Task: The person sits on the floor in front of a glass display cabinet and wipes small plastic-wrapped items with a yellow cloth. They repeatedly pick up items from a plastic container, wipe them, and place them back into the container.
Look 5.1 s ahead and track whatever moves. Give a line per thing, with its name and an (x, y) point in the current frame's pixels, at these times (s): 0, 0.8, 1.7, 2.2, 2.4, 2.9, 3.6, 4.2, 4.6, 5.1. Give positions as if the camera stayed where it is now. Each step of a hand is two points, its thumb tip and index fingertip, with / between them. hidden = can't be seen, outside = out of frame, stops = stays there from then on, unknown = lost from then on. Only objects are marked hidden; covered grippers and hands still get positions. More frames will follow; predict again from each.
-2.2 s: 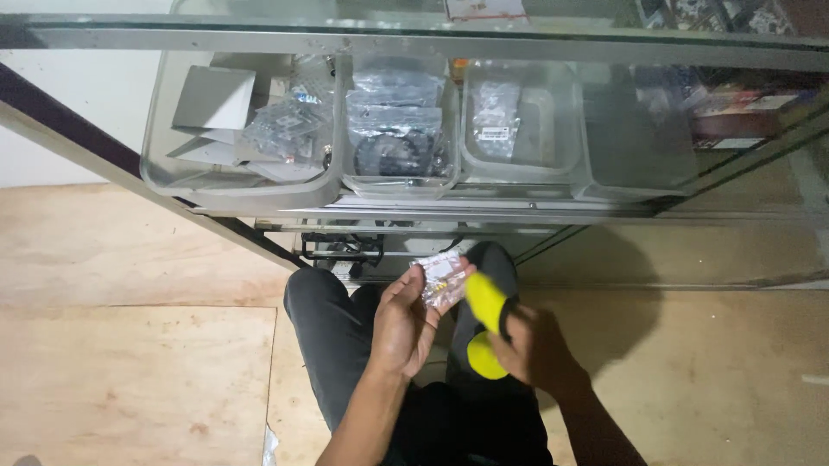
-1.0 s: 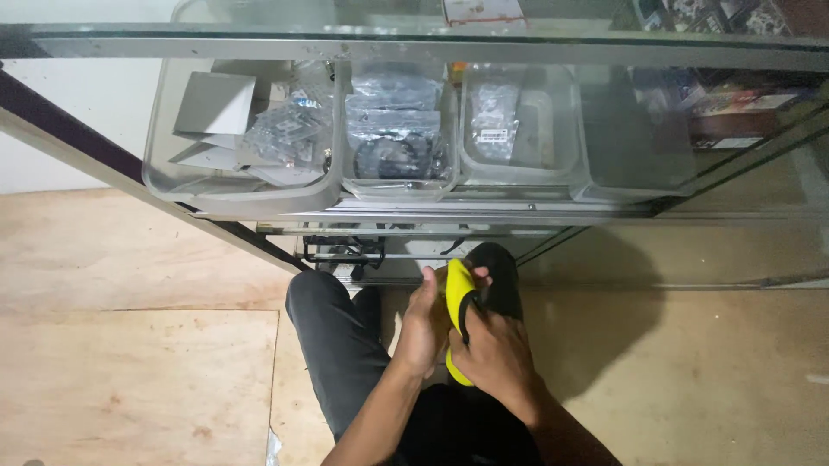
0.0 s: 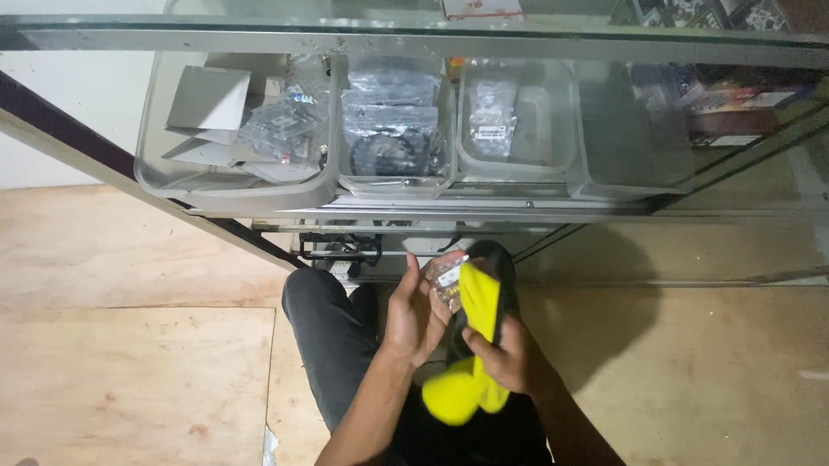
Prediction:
yellow cloth with black edging: (477, 334) (463, 320) (508, 299) (487, 326) (452, 308) (474, 352) (472, 357) (474, 284) (463, 307) (460, 336)
small clear packet with yellow parts: (446, 277) (443, 279) (462, 283) (444, 292) (440, 290) (431, 288) (438, 288) (438, 294) (431, 288) (437, 279)
left hand: (408, 256)/(463, 254) (409, 260)/(453, 250) (470, 298)/(456, 247) (426, 275)/(451, 261) (425, 268)/(463, 257) (399, 263)/(461, 254) (399, 264)/(471, 272) (417, 273)/(460, 261) (420, 281)/(453, 255) (413, 275)/(447, 245)
right hand: (470, 337)/(475, 319) (464, 353)/(469, 345) (477, 308)/(487, 294) (471, 327)/(472, 309) (449, 342)/(450, 322) (464, 368)/(467, 361) (469, 370)/(463, 356) (462, 322)/(479, 311) (458, 337)/(471, 337) (463, 377)/(466, 359)

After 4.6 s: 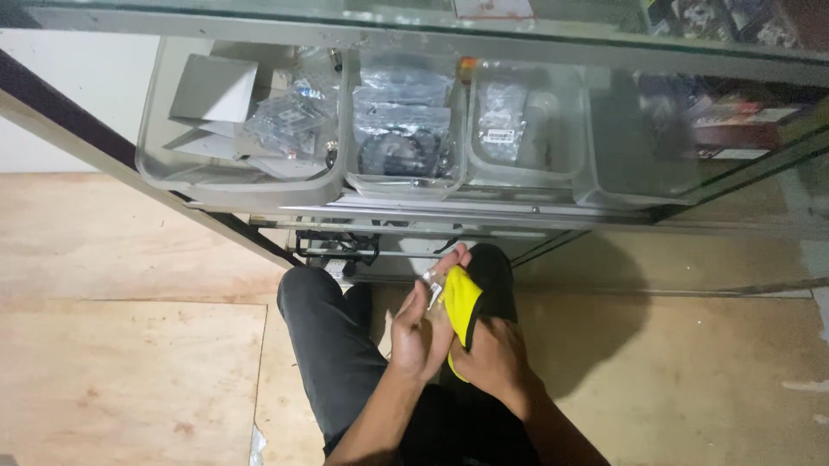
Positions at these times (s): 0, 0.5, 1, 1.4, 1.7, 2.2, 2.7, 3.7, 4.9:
yellow cloth with black edging: (462, 308) (458, 337) (440, 349) (441, 333) (483, 351) (526, 319) (563, 329) (582, 303) (591, 245)
small clear packet with yellow parts: (434, 289) (439, 280) (446, 289) (444, 300) (443, 308) (492, 305) (549, 80) hidden (500, 130)
left hand: (423, 282)/(456, 256) (415, 275)/(450, 246) (414, 272)/(454, 247) (424, 283)/(457, 265) (441, 300)/(440, 273) (492, 317)/(497, 291) (517, 130)/(538, 124) (493, 153)/(515, 140) (467, 181)/(533, 143)
right hand: (457, 338)/(469, 338) (460, 378)/(464, 360) (452, 385)/(451, 360) (446, 367)/(446, 359) (472, 361)/(475, 348) (495, 324)/(508, 308) (544, 322)/(540, 314) (556, 305)/(574, 275) (569, 240)/(580, 212)

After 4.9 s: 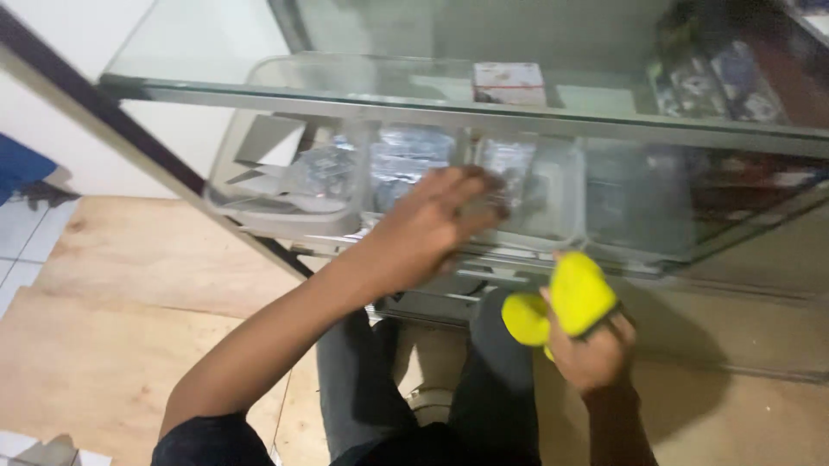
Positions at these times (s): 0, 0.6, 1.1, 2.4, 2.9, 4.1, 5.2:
yellow cloth with black edging: (567, 303) (539, 361) (523, 353) (430, 343) (442, 329) (436, 320) (437, 364)
small clear packet with metal parts: hidden hidden hidden (382, 301) (421, 298) hidden (424, 306)
left hand: (450, 235)/(502, 208) (340, 172)/(340, 163) (312, 156)/(302, 161) (381, 288)/(385, 296) (414, 299)/(452, 292) (405, 301)/(450, 295) (391, 288)/(436, 292)
right hand: (549, 296)/(558, 271) (521, 364)/(527, 336) (507, 353)/(510, 333) (420, 360)/(425, 332) (437, 354)/(443, 301) (442, 360)/(436, 298) (437, 381)/(434, 370)

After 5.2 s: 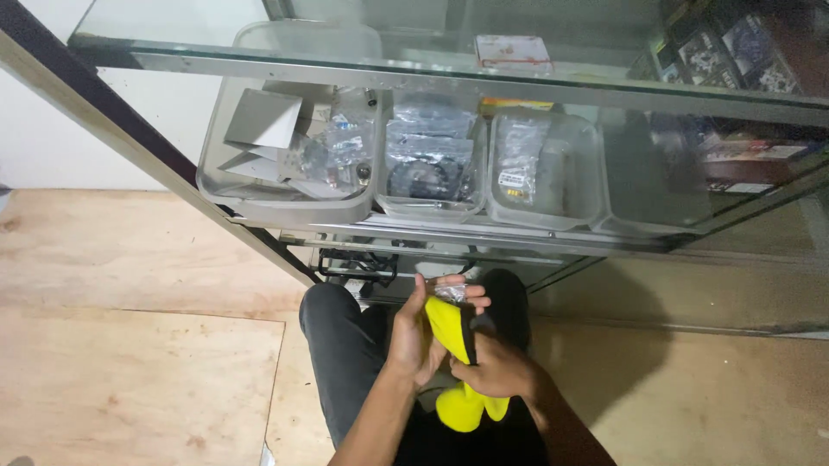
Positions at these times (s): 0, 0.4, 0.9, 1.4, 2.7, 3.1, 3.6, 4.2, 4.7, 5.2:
yellow cloth with black edging: (456, 349) (498, 373) (508, 349) (473, 330) (452, 375) (458, 337) (471, 376) (480, 311) (483, 318) (509, 303)
small clear packet with metal parts: (449, 293) (458, 298) (455, 308) (448, 320) (446, 307) (443, 305) (440, 302) (448, 321) (455, 310) (460, 312)
left hand: (414, 276)/(460, 278) (441, 286)/(472, 283) (439, 295)/(466, 288) (444, 299)/(466, 292) (416, 281)/(463, 278) (414, 285)/(477, 276) (394, 283)/(457, 283) (415, 288)/(467, 285) (402, 295)/(458, 272) (443, 301)/(467, 294)
right hand: (458, 367)/(453, 356) (505, 371)/(486, 343) (500, 346)/(518, 353) (472, 344)/(466, 329) (456, 395)/(457, 398) (457, 365)/(458, 360) (470, 394)/(460, 375) (471, 348)/(488, 351) (459, 336)/(466, 309) (481, 317)/(488, 307)

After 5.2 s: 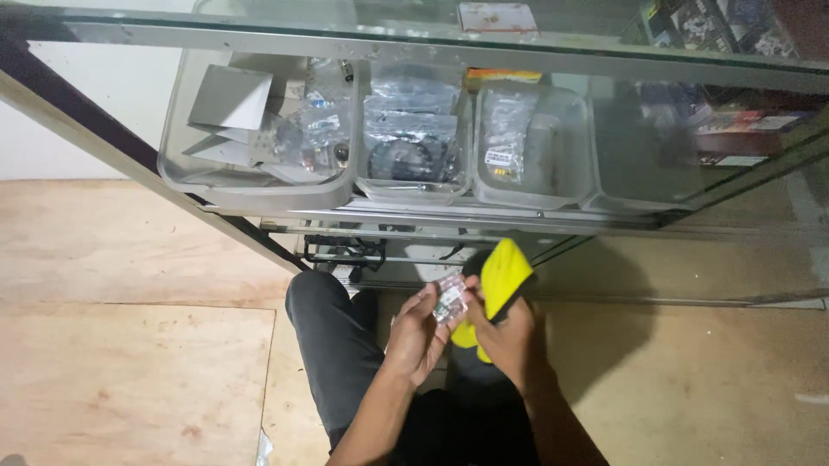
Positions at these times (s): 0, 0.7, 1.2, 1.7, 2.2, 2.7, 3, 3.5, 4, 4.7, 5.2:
yellow cloth with black edging: (500, 287) (466, 300) (454, 326) (456, 315) (479, 302) (486, 284) (448, 330) (458, 326) (460, 350) (498, 354) (454, 335)
small clear packet with metal parts: (449, 298) (446, 302) (439, 282) (441, 281) (446, 288) (447, 297) (447, 280) (463, 278) (458, 292) (451, 296) (457, 285)
left hand: (432, 287)/(456, 279) (434, 295)/(457, 294) (415, 278)/(440, 263) (424, 285)/(455, 271) (418, 281)/(446, 267) (424, 291)/(450, 278) (422, 280)/(453, 271) (433, 283)/(467, 280) (429, 276)/(470, 288) (436, 284)/(458, 276) (413, 277)/(468, 278)
right hand: (472, 303)/(479, 292) (466, 325)/(477, 322) (461, 348)/(463, 338) (464, 347)/(468, 334) (482, 335)/(485, 322) (486, 308)/(492, 297) (452, 354)/(457, 347) (454, 350)/(458, 352) (460, 356)/(458, 356) (504, 378)/(503, 368) (455, 351)/(433, 320)

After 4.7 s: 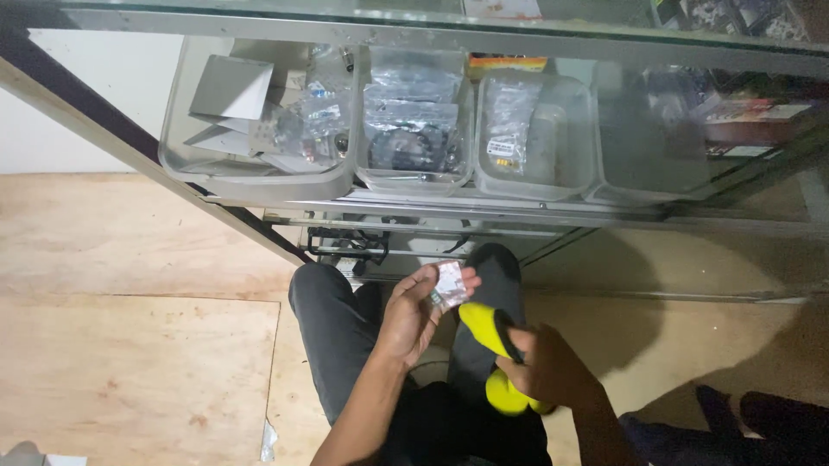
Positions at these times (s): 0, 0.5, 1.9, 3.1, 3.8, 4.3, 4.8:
yellow cloth with black edging: (495, 344) (451, 325) (452, 320) (478, 334) (452, 318) (484, 295) (483, 307)
small clear packet with metal parts: (448, 286) (454, 275) (426, 288) (447, 284) (447, 286) (447, 288) (446, 302)
left hand: (433, 274)/(455, 266) (410, 267)/(466, 268) (410, 265)/(459, 262) (429, 277)/(453, 267) (428, 280)/(459, 281) (410, 276)/(448, 262) (434, 286)/(463, 269)
right hand: (500, 368)/(500, 358) (452, 340)/(430, 310) (460, 336)/(455, 331) (483, 359)/(489, 357) (457, 340)/(458, 326) (454, 315)/(471, 310) (456, 317)/(466, 294)

